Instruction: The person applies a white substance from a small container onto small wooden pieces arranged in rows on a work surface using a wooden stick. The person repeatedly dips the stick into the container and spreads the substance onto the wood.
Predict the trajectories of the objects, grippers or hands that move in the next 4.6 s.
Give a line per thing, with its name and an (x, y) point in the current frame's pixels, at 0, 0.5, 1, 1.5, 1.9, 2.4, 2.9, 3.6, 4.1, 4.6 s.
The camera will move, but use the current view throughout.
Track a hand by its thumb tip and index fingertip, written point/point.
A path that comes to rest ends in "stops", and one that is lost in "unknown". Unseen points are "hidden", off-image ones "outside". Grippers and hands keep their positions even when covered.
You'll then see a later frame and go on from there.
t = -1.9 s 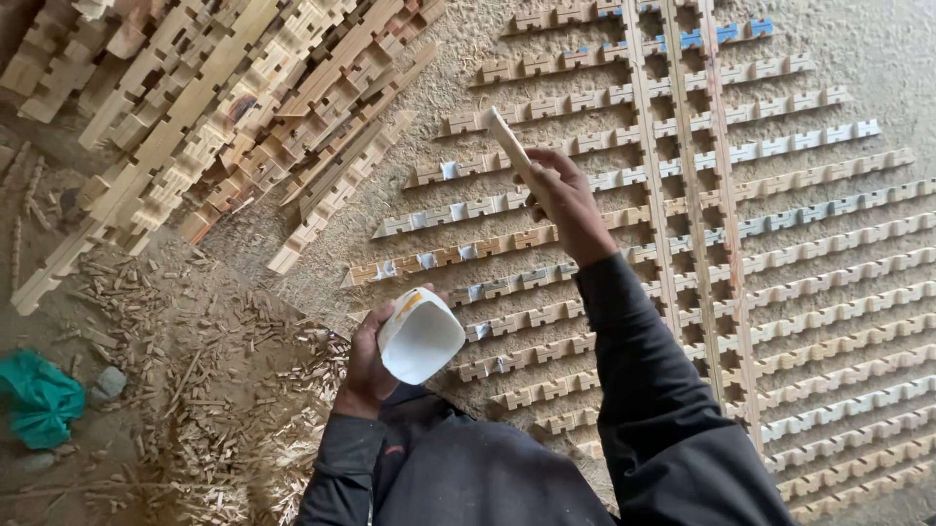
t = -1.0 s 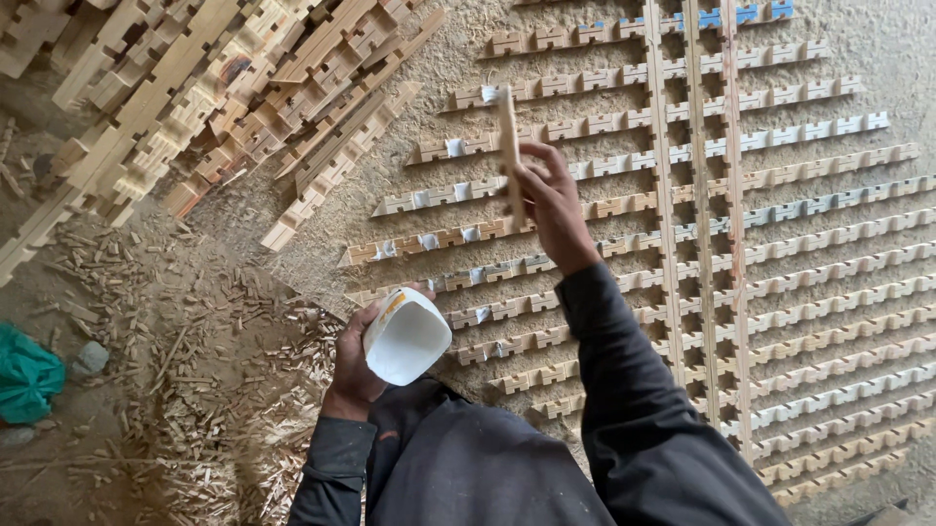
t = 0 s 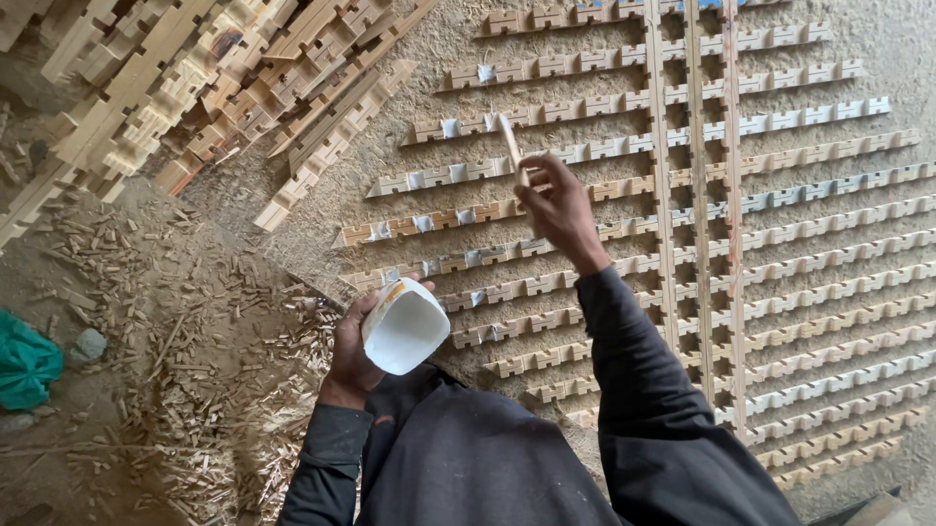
white plastic glue container: (405, 327) (405, 331) (417, 338) (409, 346) (429, 345) (456, 357) (438, 369) (426, 362) stops
flat wooden applicator stick: (515, 152) (545, 143) (538, 186) (557, 168) (523, 342) (476, 405) (537, 298) (524, 201) (500, 233) (522, 246)
left hand: (373, 294)/(412, 273) (373, 299)/(411, 275) (384, 307)/(424, 282) (380, 315)/(417, 289) (402, 317)/(439, 292) (440, 324)/(469, 319) (418, 335)/(450, 332) (398, 335)/(436, 311) stops
right hand: (519, 186)/(521, 165) (566, 169)/(549, 155) (561, 200)/(541, 184) (593, 190)/(568, 171) (556, 356)/(533, 343) (505, 416)/(484, 405) (559, 325)/(551, 300) (538, 223)/(536, 214) (497, 234)/(504, 223) (519, 278)/(530, 256)

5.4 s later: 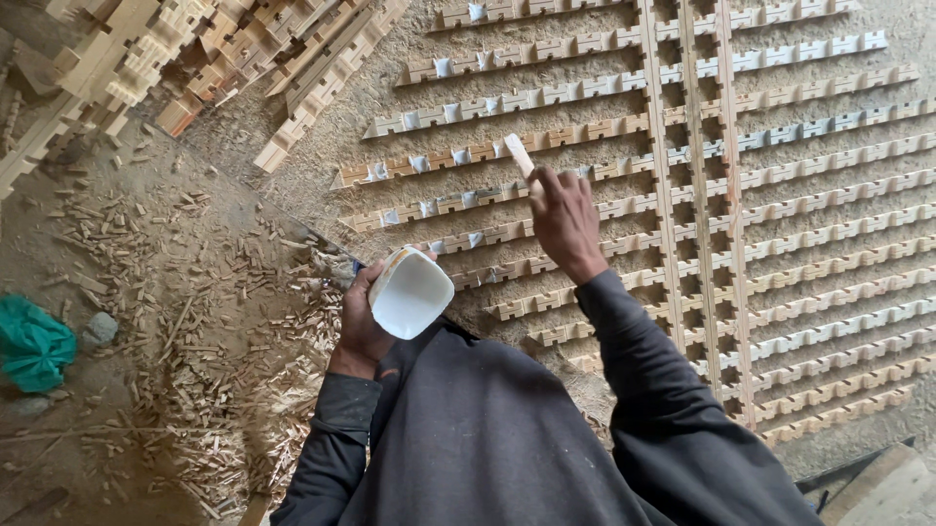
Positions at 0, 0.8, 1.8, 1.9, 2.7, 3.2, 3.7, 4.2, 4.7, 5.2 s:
white plastic glue container: (411, 292) (412, 291) (455, 310) (445, 310) (423, 309) (423, 307) (425, 311) (440, 313) (454, 320) (424, 321)
flat wooden applicator stick: (524, 164) (549, 163) (519, 354) (534, 330) (516, 219) (541, 206) (565, 202) (511, 369) (501, 367) (553, 286)
left hand: (381, 264)/(416, 245) (382, 262)/(420, 245) (446, 268)/(466, 277) (433, 265)/(458, 271) (399, 277)/(434, 258) (399, 277)/(434, 256) (400, 279)/(434, 259) (421, 274)/(449, 265) (443, 285)/(463, 290) (400, 290)/(434, 270)
right hand: (535, 200)/(535, 185) (583, 196)/(571, 188) (506, 352)/(494, 354) (531, 325)/(510, 329) (512, 248)/(516, 228) (565, 231)/(551, 218) (590, 224)/(571, 212) (507, 372)/(490, 350) (487, 359)/(468, 355) (563, 294)/(554, 266)

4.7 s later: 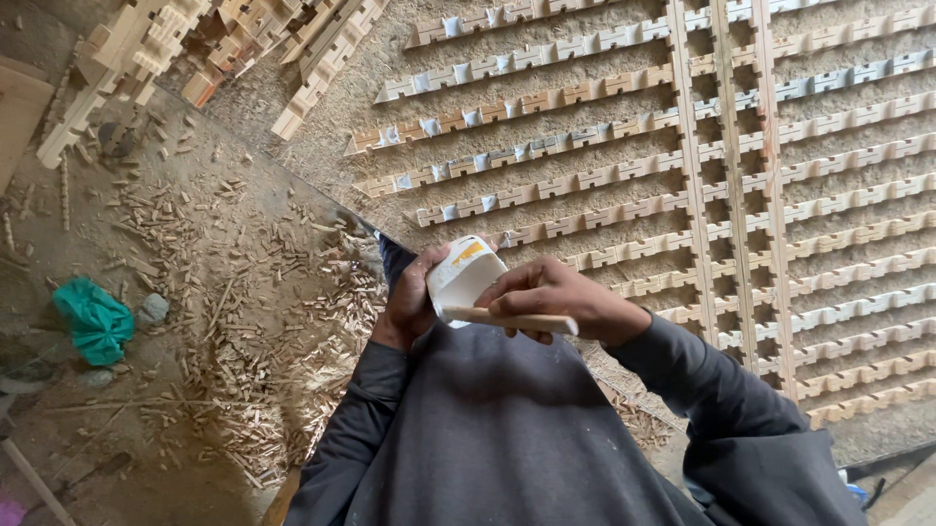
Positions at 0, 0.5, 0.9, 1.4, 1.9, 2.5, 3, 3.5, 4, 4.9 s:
white plastic glue container: (467, 278) (439, 282) (434, 286) (435, 289) (441, 291) (438, 294) (441, 291) (460, 290) (472, 294) (447, 309)
flat wooden applicator stick: (510, 319) (569, 246) (552, 220) (547, 253) (552, 263) (561, 245) (579, 247) (539, 356) (524, 344) (560, 295)
left hand: (455, 242)/(475, 249) (414, 250)/(448, 232) (407, 254)/(442, 236) (409, 257)/(444, 240) (416, 260)/(451, 242) (411, 262)/(446, 243) (415, 262)/(450, 242) (439, 253)/(471, 245) (460, 251)/(482, 260) (423, 278)/(456, 259)
right hand: (495, 309)/(478, 308) (579, 253)/(571, 226) (553, 248)/(556, 226) (547, 265)/(547, 241) (557, 298)/(558, 275) (566, 284)/(567, 259) (603, 271)/(586, 251) (525, 357)/(508, 340) (510, 334)/(500, 336) (563, 324)/(564, 307)

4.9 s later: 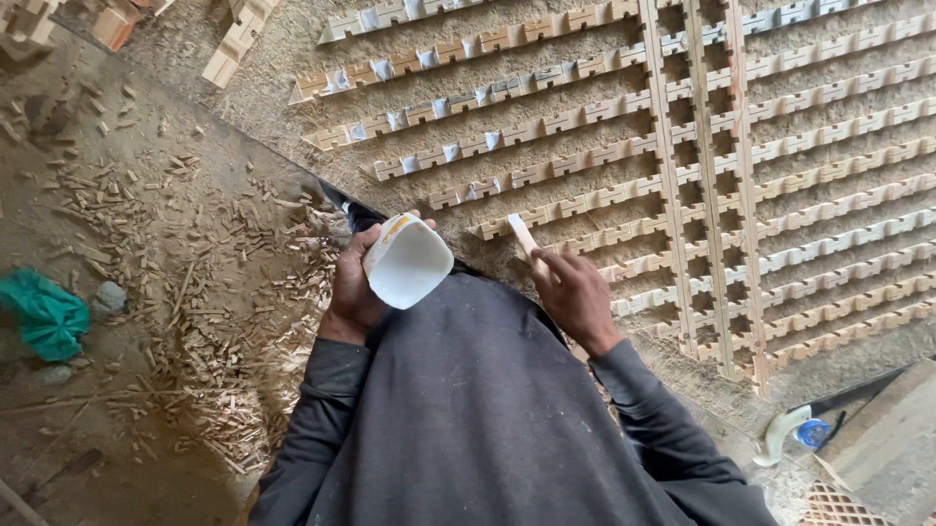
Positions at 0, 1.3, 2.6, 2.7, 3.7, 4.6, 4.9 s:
white plastic glue container: (408, 262) (427, 274) (415, 273) (415, 274) (408, 262) (380, 158) (379, 152)
flat wooden applicator stick: (528, 245) (517, 348) (559, 273) (550, 281) (619, 198) outside outside
left hand: (379, 228)/(416, 209) (405, 239)/(443, 223) (388, 239)/(425, 222) (389, 243)/(425, 223) (379, 228)/(417, 210) (346, 120)/(393, 113) (344, 114)/(388, 105)
right hand: (532, 275)/(533, 257) (513, 353)/(499, 338) (577, 303)/(572, 284) (570, 306)/(564, 288) (638, 201)/(615, 174) outside outside

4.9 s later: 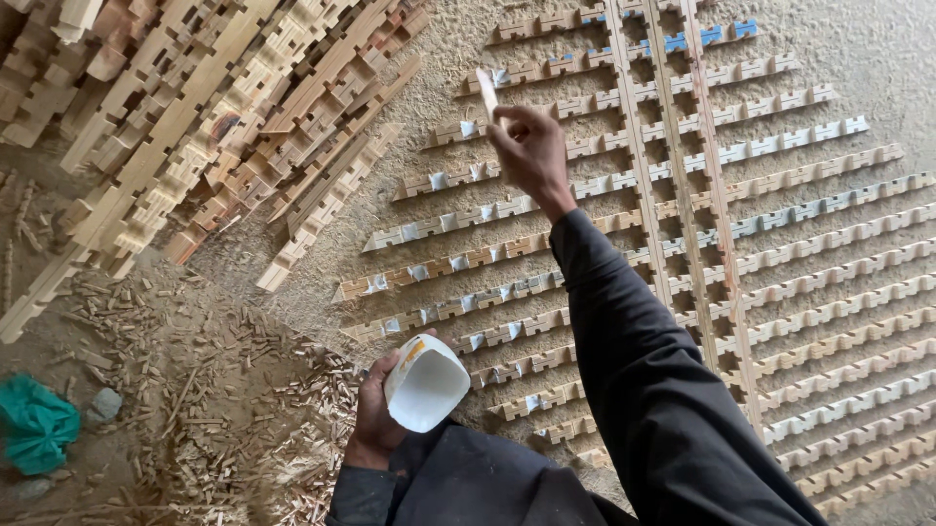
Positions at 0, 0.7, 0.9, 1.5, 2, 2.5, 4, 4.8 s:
white plastic glue container: (426, 383) (421, 365) (440, 372) (481, 390) (445, 369) (426, 358) (458, 406) (432, 381)
flat wooden applicator stick: (490, 99) (514, 305) (508, 442) (544, 447) (559, 186) (515, 142) (555, 416) (530, 181)
left hand: (396, 351)/(434, 332) (382, 339)/(413, 328) (411, 335)/(442, 322) (464, 354)/(489, 355) (421, 334)/(456, 318) (398, 332)/(431, 307) (444, 364)/(476, 366) (406, 352)/(440, 327)
right hand: (493, 129)/(493, 120) (556, 327)/(548, 340) (532, 457)/(510, 443) (532, 441)/(517, 442) (572, 187)/(560, 170) (512, 169)/(513, 161) (561, 403)/(540, 406) (529, 206)/(534, 192)

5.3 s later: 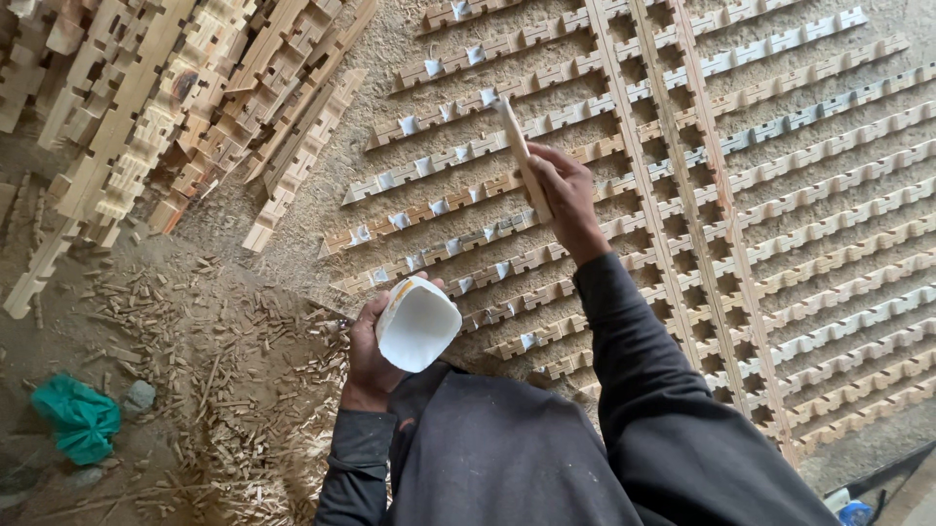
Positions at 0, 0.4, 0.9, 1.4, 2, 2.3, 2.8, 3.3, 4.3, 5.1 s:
white plastic glue container: (418, 324) (424, 328) (419, 328) (445, 328) (445, 340) (436, 340) (435, 336) (436, 335) (458, 356) (444, 349)
flat wooden applicator stick: (524, 158) (514, 165) (511, 165) (474, 375) (539, 357) (559, 234) (523, 204) (556, 330) (571, 339) (532, 240)
left hand: (387, 297)/(421, 271) (393, 299)/(429, 275) (390, 301)/(426, 276) (421, 297)/(453, 277) (424, 303)/(459, 302) (412, 300)/(443, 296) (407, 299)/(442, 285) (411, 302)/(444, 285) (435, 317)/(470, 311) (419, 320)/(455, 297)
right hand: (531, 159)/(526, 145) (515, 191)/(514, 179) (514, 196)/(516, 182) (484, 386)/(478, 376) (540, 345)/(524, 346) (564, 231)/(558, 220) (517, 237)/(520, 224) (561, 324)/(550, 320) (582, 330)/(565, 327) (532, 271)/(532, 261)

